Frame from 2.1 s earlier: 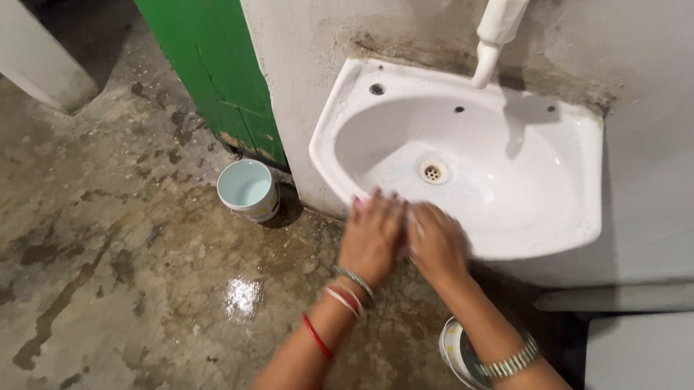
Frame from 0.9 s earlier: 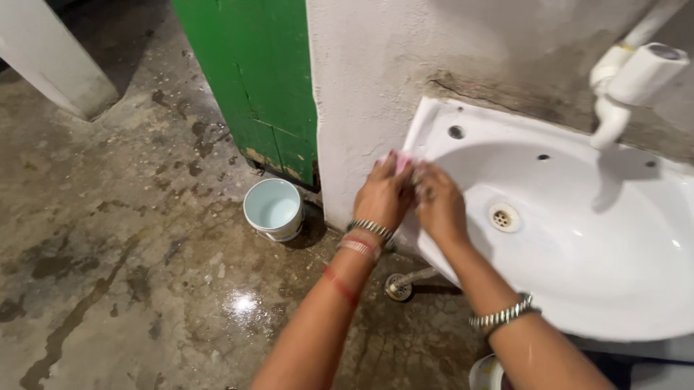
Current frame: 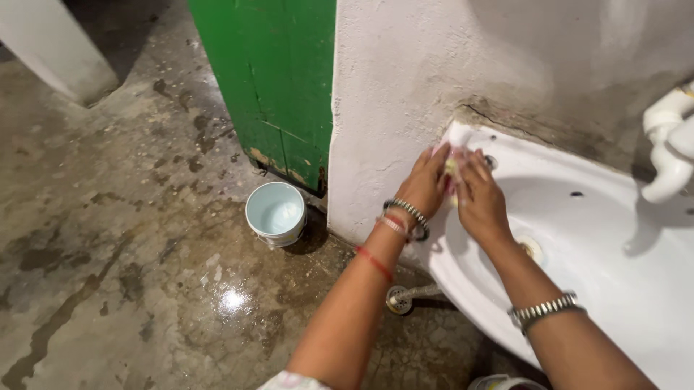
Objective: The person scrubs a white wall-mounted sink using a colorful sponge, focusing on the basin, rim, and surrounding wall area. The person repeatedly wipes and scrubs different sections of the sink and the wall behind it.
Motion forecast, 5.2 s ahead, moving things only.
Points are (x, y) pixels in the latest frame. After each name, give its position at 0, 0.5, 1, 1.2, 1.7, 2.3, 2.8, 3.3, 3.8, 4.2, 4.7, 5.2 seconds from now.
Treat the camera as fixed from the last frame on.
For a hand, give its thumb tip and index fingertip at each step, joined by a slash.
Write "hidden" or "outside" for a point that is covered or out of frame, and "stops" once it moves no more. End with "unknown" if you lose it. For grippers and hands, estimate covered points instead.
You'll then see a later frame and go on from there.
pink and yellow sponge: (451, 171) (414, 194) (419, 192) (406, 219) (430, 150) (429, 151) (404, 216) (421, 145) (402, 216) (433, 138) (409, 194) (429, 158)
left hand: (445, 174)/(447, 142) (410, 192)/(409, 176) (414, 188)/(422, 175) (396, 226)/(407, 205) (423, 157)/(429, 137) (420, 162)/(421, 140) (396, 224)/(398, 200) (417, 151)/(415, 128) (394, 224)/(397, 202) (424, 147)/(421, 127) (400, 203)/(400, 178) (418, 172)/(423, 145)
right hand: (457, 180)/(454, 155) (419, 180)/(411, 177) (419, 179)/(423, 179) (405, 217)/(407, 207) (428, 139)/(430, 134) (426, 154)/(428, 130) (403, 226)/(401, 196) (424, 149)/(424, 124) (405, 223)/(402, 196) (432, 147)/(434, 124) (411, 202)/(413, 175) (429, 165)/(434, 136)

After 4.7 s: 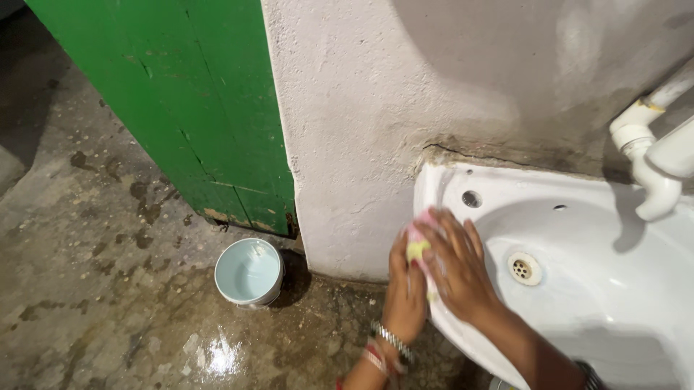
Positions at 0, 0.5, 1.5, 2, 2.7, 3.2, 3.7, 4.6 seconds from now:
pink and yellow sponge: (420, 245) (429, 200) (440, 221) (440, 208) (441, 205) (432, 167) (411, 190) (408, 187)
left hand: (412, 258)/(403, 226) (420, 216)/(416, 185) (434, 235)/(416, 208) (442, 220)/(411, 195) (442, 219)/(409, 189) (435, 183)/(416, 153) (414, 188)/(413, 166) (408, 198)/(401, 177)
right hand: (425, 255)/(419, 224) (432, 209)/(430, 178) (463, 180)/(458, 169) (460, 167)/(460, 156) (466, 171)/(465, 183) (447, 191)/(430, 167) (418, 186)/(412, 178) (414, 197)/(405, 180)

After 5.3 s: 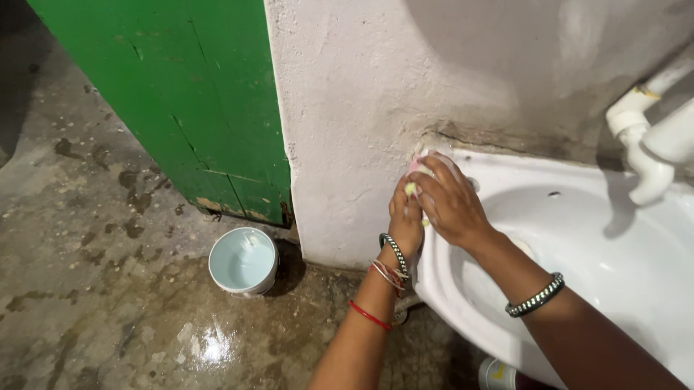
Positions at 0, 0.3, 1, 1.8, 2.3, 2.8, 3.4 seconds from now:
pink and yellow sponge: (415, 185) (427, 228) (478, 336) (564, 356) (495, 315) (570, 343) (435, 246)
left hand: (415, 196)/(410, 174) (420, 243)/(418, 221) (476, 335)/(446, 301) (560, 357)/(575, 318) (498, 335)/(497, 289) (573, 351)/(566, 309) (435, 264)/(439, 231)
right hand: (421, 197)/(415, 182) (426, 243)/(420, 224) (499, 359)/(501, 348) (588, 380)/(603, 351) (524, 336)/(522, 308) (585, 358)/(586, 327) (453, 271)/(447, 242)

